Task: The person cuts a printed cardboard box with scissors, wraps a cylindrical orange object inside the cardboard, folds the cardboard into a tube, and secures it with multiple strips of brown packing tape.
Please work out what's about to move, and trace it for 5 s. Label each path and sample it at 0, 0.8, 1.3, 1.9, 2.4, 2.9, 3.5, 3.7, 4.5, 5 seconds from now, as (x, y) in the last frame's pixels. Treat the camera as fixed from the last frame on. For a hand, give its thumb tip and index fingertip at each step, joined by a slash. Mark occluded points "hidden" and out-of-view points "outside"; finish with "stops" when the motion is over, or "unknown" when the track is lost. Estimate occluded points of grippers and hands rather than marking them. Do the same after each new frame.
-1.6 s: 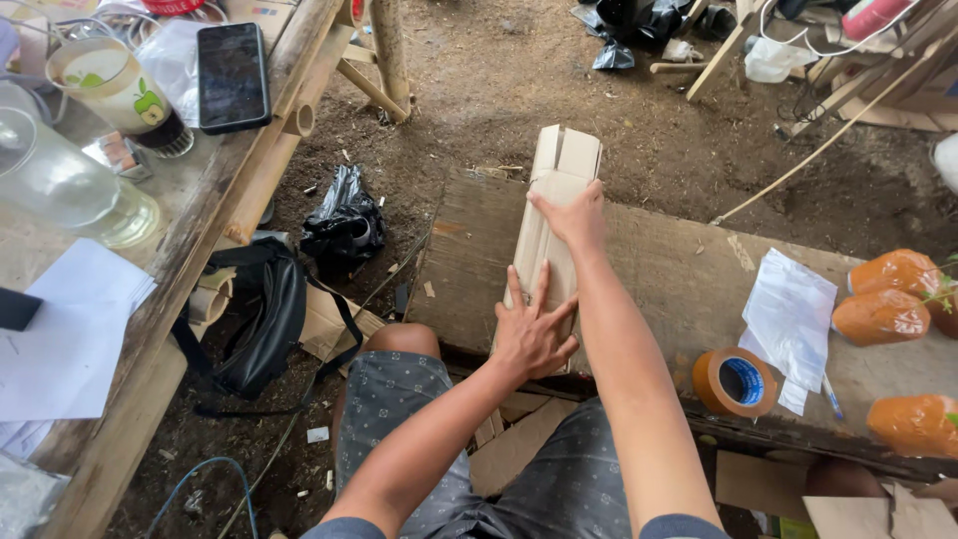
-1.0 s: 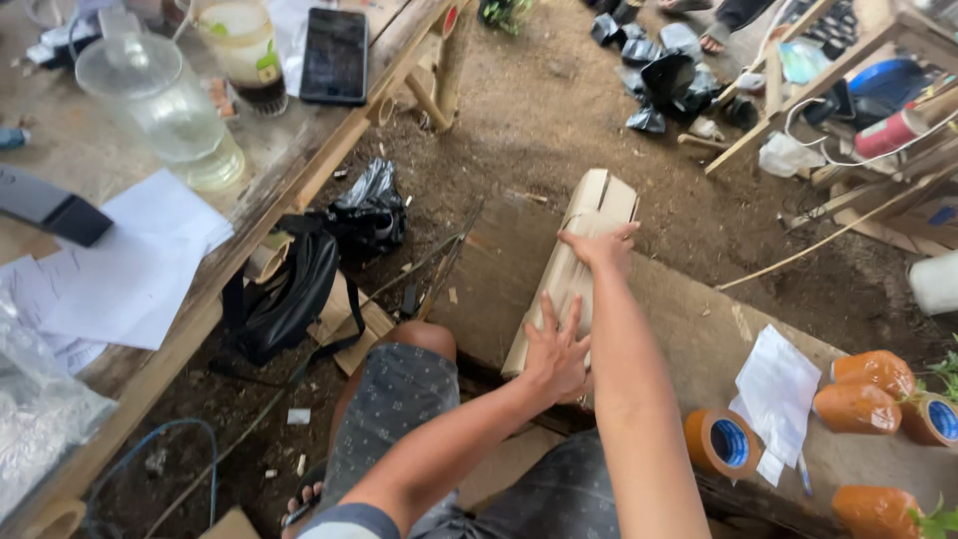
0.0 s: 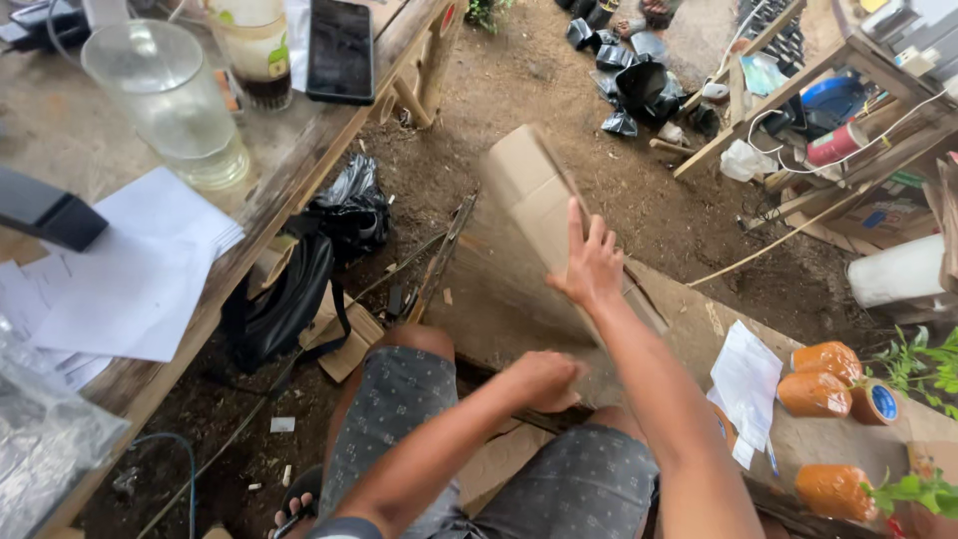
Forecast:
folded cardboard tube: (566, 232) (560, 323) (558, 325) (558, 319) (555, 315) (554, 321) (561, 322) (562, 323) (589, 326) (589, 326)
brown packing tape roll: (723, 427) (723, 427) (723, 427) (723, 427) (723, 427) (723, 427) (706, 448) (697, 438) (625, 281) (627, 288)
left hand: (578, 394)/(591, 359) (559, 361)/(570, 286) (531, 357)/(551, 285) (518, 341)/(556, 328) (566, 347)/(564, 277) (559, 355)/(561, 288) (568, 351)/(561, 295) (572, 353)/(564, 294) (594, 359)/(561, 276) (628, 293)/(625, 251)
right hand: (550, 282)/(576, 203) (551, 396)/(553, 343) (585, 362)/(607, 303) (583, 352)/(609, 322) (603, 349)/(591, 331) (730, 431)/(745, 452) (701, 455)/(688, 452) (689, 451)/(683, 449) (605, 294)/(628, 284) (599, 300)/(619, 298)

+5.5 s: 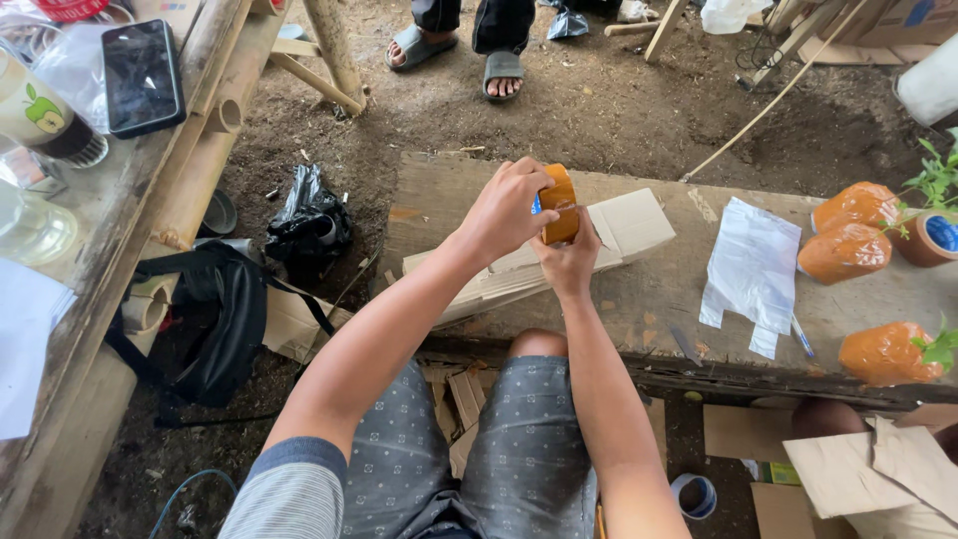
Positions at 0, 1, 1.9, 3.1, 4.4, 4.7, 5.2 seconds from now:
brown packing tape roll: (555, 205) (555, 207) (554, 206) (552, 207) (551, 233) stops
left hand: (553, 218)/(549, 185) (563, 194)/(547, 194) (547, 157)/(534, 148) (539, 154)/(534, 150) (521, 258)/(503, 214) (531, 295)/(518, 235) (526, 285)/(524, 240)
right hand: (531, 228)/(554, 215) (532, 231)/(556, 215) (536, 224)/(553, 213) (540, 230)/(561, 216) (565, 239)/(558, 230) (573, 230)/(563, 211) (564, 200)/(551, 221)

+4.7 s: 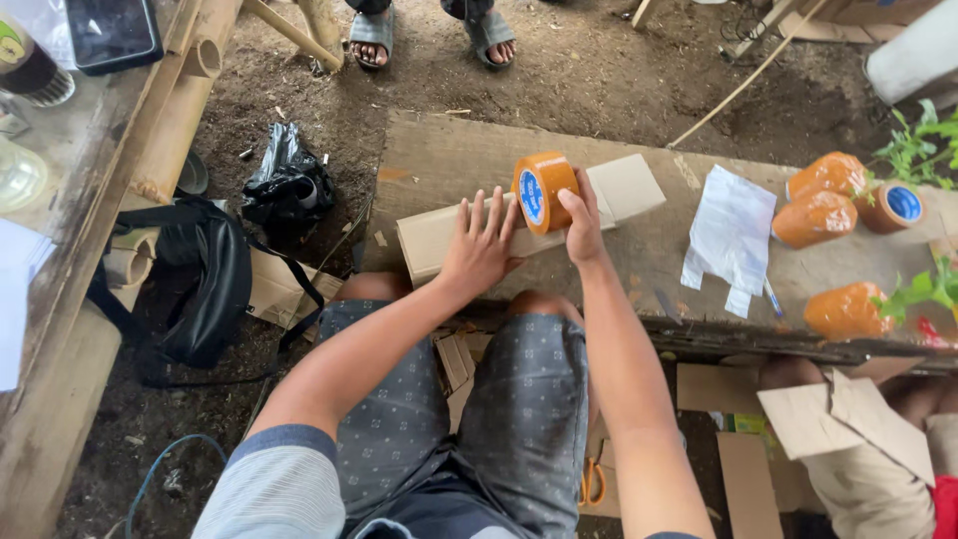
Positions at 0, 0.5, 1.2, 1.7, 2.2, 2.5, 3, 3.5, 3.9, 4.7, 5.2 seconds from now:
folded cardboard tube: (530, 219) (531, 214) (527, 200) (512, 181) (506, 167) (506, 165) (505, 165) (524, 222) (516, 225) (517, 209) (516, 208)
brown packing tape roll: (546, 192) (549, 197) (549, 264) (539, 189) (530, 165) (533, 188) (528, 228) (548, 266) (542, 236) (534, 256) (540, 215)
left hand: (521, 257)/(510, 196) (516, 247)/(516, 202) (518, 222)/(510, 174) (502, 170)/(514, 140) (507, 221)/(482, 143) (505, 207)/(482, 125) (502, 203)/(478, 121) (510, 235)/(485, 210) (505, 227)/(503, 175) (503, 247)/(497, 170) (498, 248)/(497, 169)
right hand: (566, 191)/(557, 171) (558, 160)/(545, 182) (559, 228)/(547, 243) (552, 157)/(538, 173) (544, 131)/(533, 149) (547, 151)/(535, 170) (539, 199)/(530, 213) (568, 237)/(548, 245) (559, 224)/(549, 217) (556, 224)/(538, 240) (564, 170)/(546, 191)

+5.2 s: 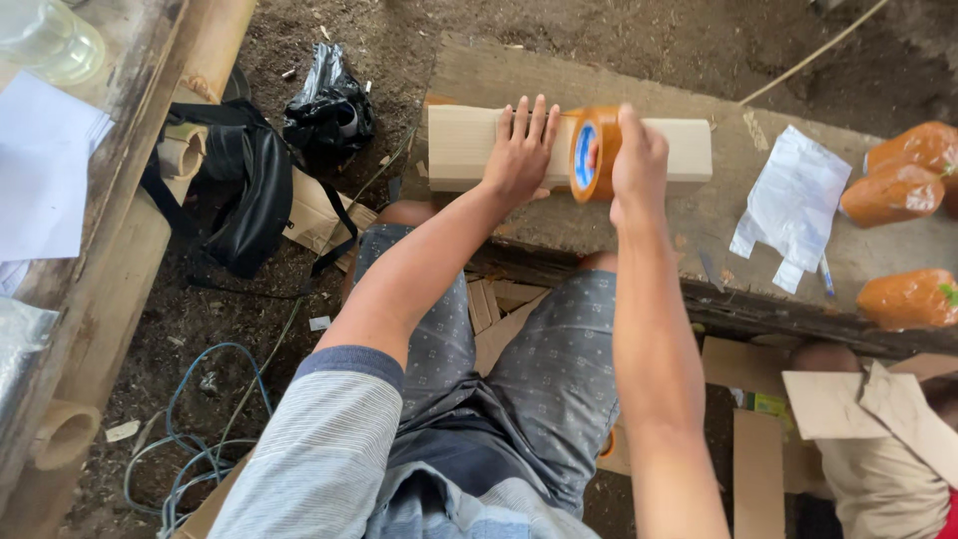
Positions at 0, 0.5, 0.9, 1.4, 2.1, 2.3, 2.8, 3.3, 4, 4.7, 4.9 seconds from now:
folded cardboard tube: (567, 150) (569, 138) (567, 123) (562, 103) (565, 111) (561, 152) (550, 179) stops
brown packing tape roll: (596, 156) (571, 199) (578, 156) (582, 92) (563, 184) (557, 229) (531, 274) (539, 273) (544, 282) (542, 282) (512, 328)
small dark cutter blade: (709, 269) (709, 269) (709, 269) (709, 269) (709, 269) (709, 269) (709, 269) (709, 269) (575, 218) (574, 183) (564, 189)
left hand: (542, 193)/(553, 105) (541, 150)/(551, 77) (546, 152)/(537, 104) (555, 153)/(552, 52) (550, 147)/(550, 55) (541, 182)/(544, 94) (513, 219)/(572, 192) (552, 287)/(563, 232) (563, 274)/(563, 251) (560, 274)/(557, 248) (546, 319)/(549, 296)
right hand: (629, 106)/(606, 129) (594, 169)/(574, 185) (594, 141)/(580, 145) (617, 47)/(593, 68) (585, 153)/(567, 165) (579, 201)/(560, 211) (547, 251)/(530, 253) (667, 278)/(661, 270) (590, 228)/(593, 221) (550, 212)/(592, 184) (544, 211)/(582, 185)

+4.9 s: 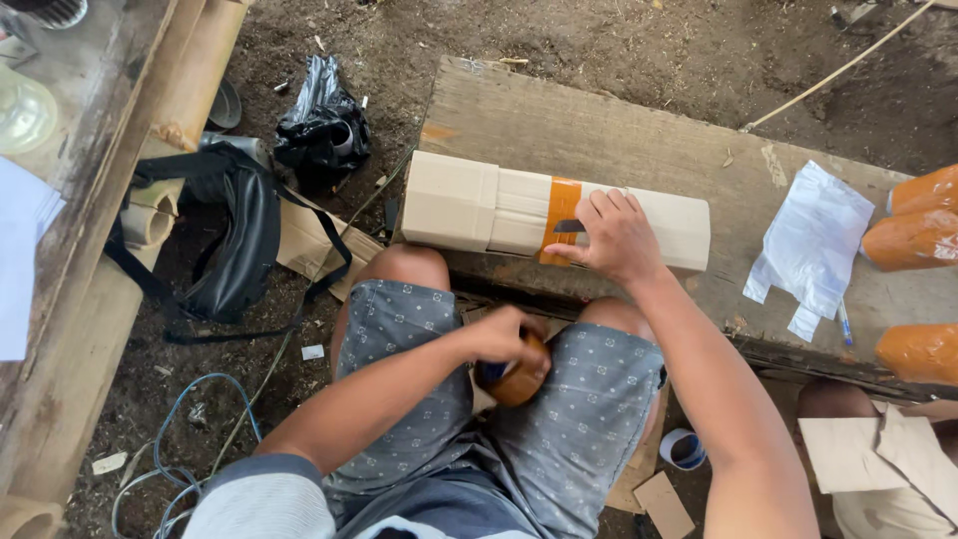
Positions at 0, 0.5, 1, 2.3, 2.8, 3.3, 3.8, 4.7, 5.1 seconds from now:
folded cardboard tube: (555, 216) (557, 214) (557, 215) (558, 185) (560, 153) (477, 195) (476, 182) stops
brown packing tape roll: (512, 370) (488, 463) (466, 457) (469, 290) (472, 291) (487, 307) (502, 299) (536, 304) (503, 319)
small dark cutter blade: (569, 226) (569, 220) (734, 276) hidden hidden (741, 280) stops
left hand: (547, 364)/(551, 335) (504, 464)/(543, 412) (500, 429)/(512, 408) (471, 227)/(482, 210) (482, 231)/(491, 213) (509, 255)/(523, 235) (518, 240)/(520, 236) (526, 249)/(527, 245) (499, 264)/(504, 264)
right hand: (547, 251)/(588, 224) (554, 257)/(589, 217) (734, 266)/(777, 262) (641, 198)/(647, 168) (636, 213)/(636, 122) (598, 220)/(561, 146) (622, 274)/(636, 242) (589, 365)/(559, 318) (614, 288)/(614, 273)

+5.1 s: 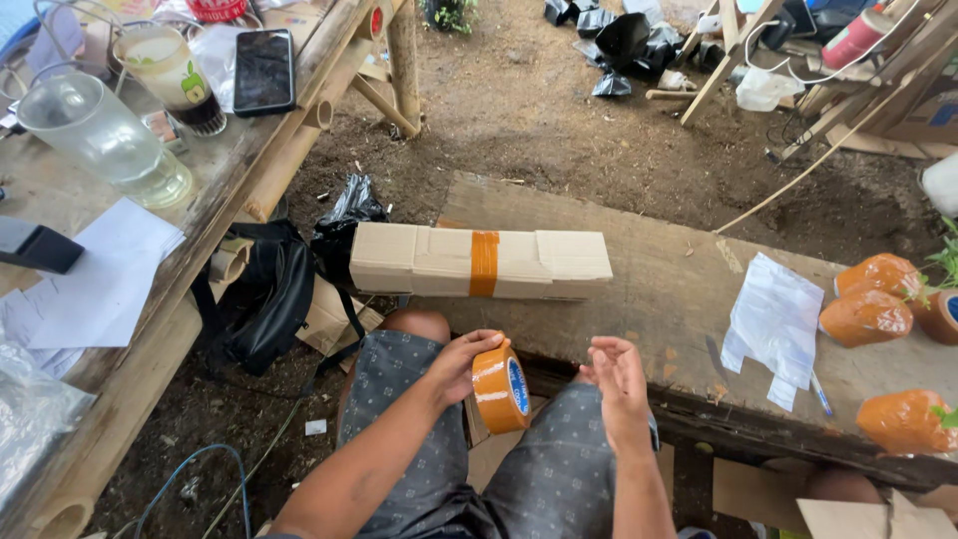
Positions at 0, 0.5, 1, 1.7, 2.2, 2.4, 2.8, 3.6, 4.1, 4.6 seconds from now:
brown packing tape roll: (501, 388) (497, 399) (501, 409) (505, 410) (522, 319) (501, 315) (518, 328) (578, 310) (582, 313) (566, 335)
left hand: (499, 336)/(503, 337) (497, 345)/(500, 346) (507, 354)/(508, 355) (509, 352)/(509, 352) (515, 266)/(520, 267) (497, 262)/(502, 264) (514, 275)/(514, 276) (574, 222)/(567, 221) (553, 286)/(581, 232) (542, 288)/(584, 238)
right hand: (599, 355)/(599, 343) (606, 277)/(607, 283) (600, 276)/(602, 284) (602, 283)/(620, 278) (620, 288)/(614, 296) (602, 287)/(589, 300) (606, 307)/(591, 306) (591, 289)/(577, 294) (602, 300)/(581, 303) (586, 313)/(568, 322)

